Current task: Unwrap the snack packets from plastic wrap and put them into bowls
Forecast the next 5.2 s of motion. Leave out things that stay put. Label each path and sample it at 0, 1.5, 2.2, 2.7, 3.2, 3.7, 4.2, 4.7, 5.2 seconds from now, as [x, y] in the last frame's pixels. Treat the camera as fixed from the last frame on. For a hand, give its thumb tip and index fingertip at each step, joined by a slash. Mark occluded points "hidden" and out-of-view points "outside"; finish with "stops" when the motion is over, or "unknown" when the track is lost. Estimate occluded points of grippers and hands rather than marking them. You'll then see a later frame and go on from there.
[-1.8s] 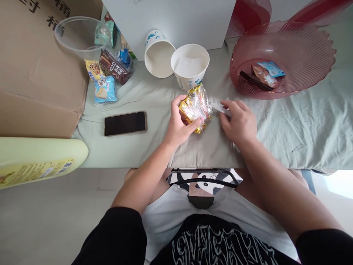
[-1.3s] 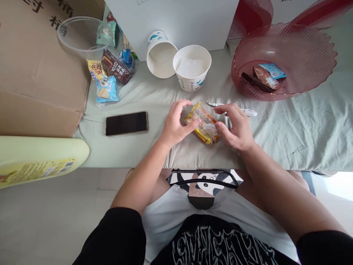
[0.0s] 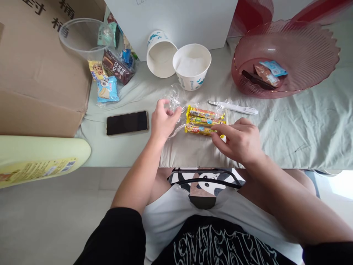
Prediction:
bunch of yellow snack bars: [205, 122] [204, 125] [204, 124] [205, 124] [341, 43] [282, 59] stops
clear plastic wrap sheet: [182, 114] [193, 136] [189, 133] [188, 131] [203, 129] [194, 127] [197, 131] [192, 127] [201, 115]
left hand: [181, 107]/[169, 103] [180, 111]/[177, 121] [175, 98]/[173, 111] [173, 99]/[171, 109] [174, 100]/[176, 107] [175, 100]/[174, 109] [176, 100]/[175, 110] [162, 99]/[159, 103] [201, 153]/[207, 138]
right hand: [213, 130]/[212, 133] [209, 135]/[206, 121] [207, 135]/[206, 115] [207, 136]/[208, 112] [240, 99]/[242, 72] [204, 132]/[198, 128] [215, 118]/[209, 111] [213, 126]/[205, 121] [219, 123]/[216, 124]

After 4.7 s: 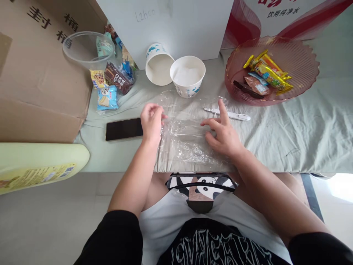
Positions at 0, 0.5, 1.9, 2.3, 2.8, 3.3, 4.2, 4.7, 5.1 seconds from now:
clear plastic wrap sheet: [189, 132] [197, 122] [201, 115] [202, 119] [201, 120] [200, 122] [198, 123] [199, 123] [198, 126]
left hand: [160, 107]/[157, 110] [198, 158]/[204, 144] [165, 109]/[157, 109] [175, 113]/[168, 111] [172, 108]/[167, 111] [165, 111]/[164, 115] [167, 112]/[158, 111] [164, 112]/[159, 110] [188, 126]/[198, 118]
right hand: [209, 132]/[201, 127] [213, 129]/[211, 130] [237, 114]/[238, 119] [238, 111]/[232, 122] [238, 110]/[233, 120] [239, 108]/[232, 118] [234, 118]/[229, 113] [236, 118]/[235, 106] [203, 138]/[196, 127]

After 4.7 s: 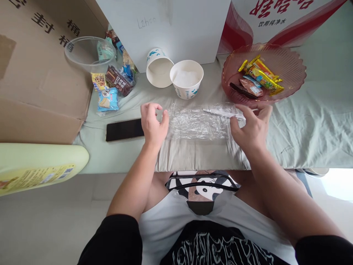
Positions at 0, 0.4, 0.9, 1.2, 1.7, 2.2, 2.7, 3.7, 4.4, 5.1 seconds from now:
clear plastic wrap sheet: [199, 123] [198, 126] [195, 129] [199, 147] [200, 151] [195, 138] [198, 119] [206, 133] [204, 128] [202, 118]
left hand: [165, 113]/[160, 110] [188, 126]/[197, 118] [176, 125]/[188, 115] [187, 129]/[189, 126] [189, 133]/[198, 124] [182, 117]/[171, 106] [191, 119]/[190, 116] [184, 125]/[190, 125] [194, 129]/[190, 126] [188, 121]/[187, 117]
right hand: [233, 118]/[233, 106] [202, 137]/[196, 126] [205, 137]/[205, 135] [210, 137]/[207, 136] [203, 137]/[206, 130] [209, 127]/[212, 126] [205, 128]/[203, 122] [226, 115]/[220, 109] [216, 119]/[224, 107] [213, 118]/[214, 114]

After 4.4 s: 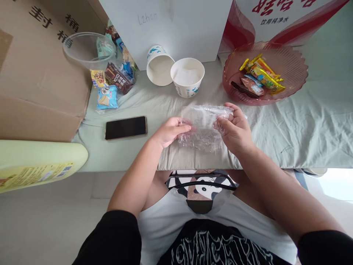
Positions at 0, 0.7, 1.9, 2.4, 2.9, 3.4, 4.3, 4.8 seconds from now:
clear plastic wrap sheet: [204, 127] [203, 117] [208, 114] [204, 121] [210, 118] [178, 94] [196, 57] [193, 75]
left hand: [194, 128]/[191, 124] [188, 120]/[187, 116] [185, 111]/[181, 111] [202, 114]/[205, 115] [209, 121]/[201, 119] [175, 97]/[167, 102] [192, 67]/[192, 63] [191, 88]/[190, 86]
right hand: [217, 118]/[225, 105] [213, 117]/[215, 113] [212, 119]/[218, 122] [211, 120]/[210, 116] [212, 117]/[217, 115] [208, 124]/[207, 123] [224, 113]/[221, 111] [222, 110]/[219, 110]

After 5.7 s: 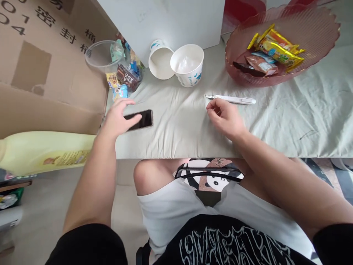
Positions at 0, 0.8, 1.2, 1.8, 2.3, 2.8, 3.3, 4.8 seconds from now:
plastic-wrapped blue snack packet: [120, 92] [120, 92] [118, 93] [108, 87] [200, 108] [196, 101] [199, 102] [196, 102]
left hand: [139, 112]/[136, 102] [143, 126]/[142, 109] [129, 98]/[114, 89] [119, 92]/[107, 80] [187, 96]/[203, 99] [181, 97]/[193, 91] [187, 111]/[179, 99] [198, 113]/[184, 92]
right hand: [210, 112]/[208, 111] [205, 119]/[204, 118] [204, 119]/[203, 119] [203, 119]/[202, 119] [221, 99]/[214, 97] [207, 106]/[212, 94] [207, 104]/[212, 92] [203, 107]/[208, 96]

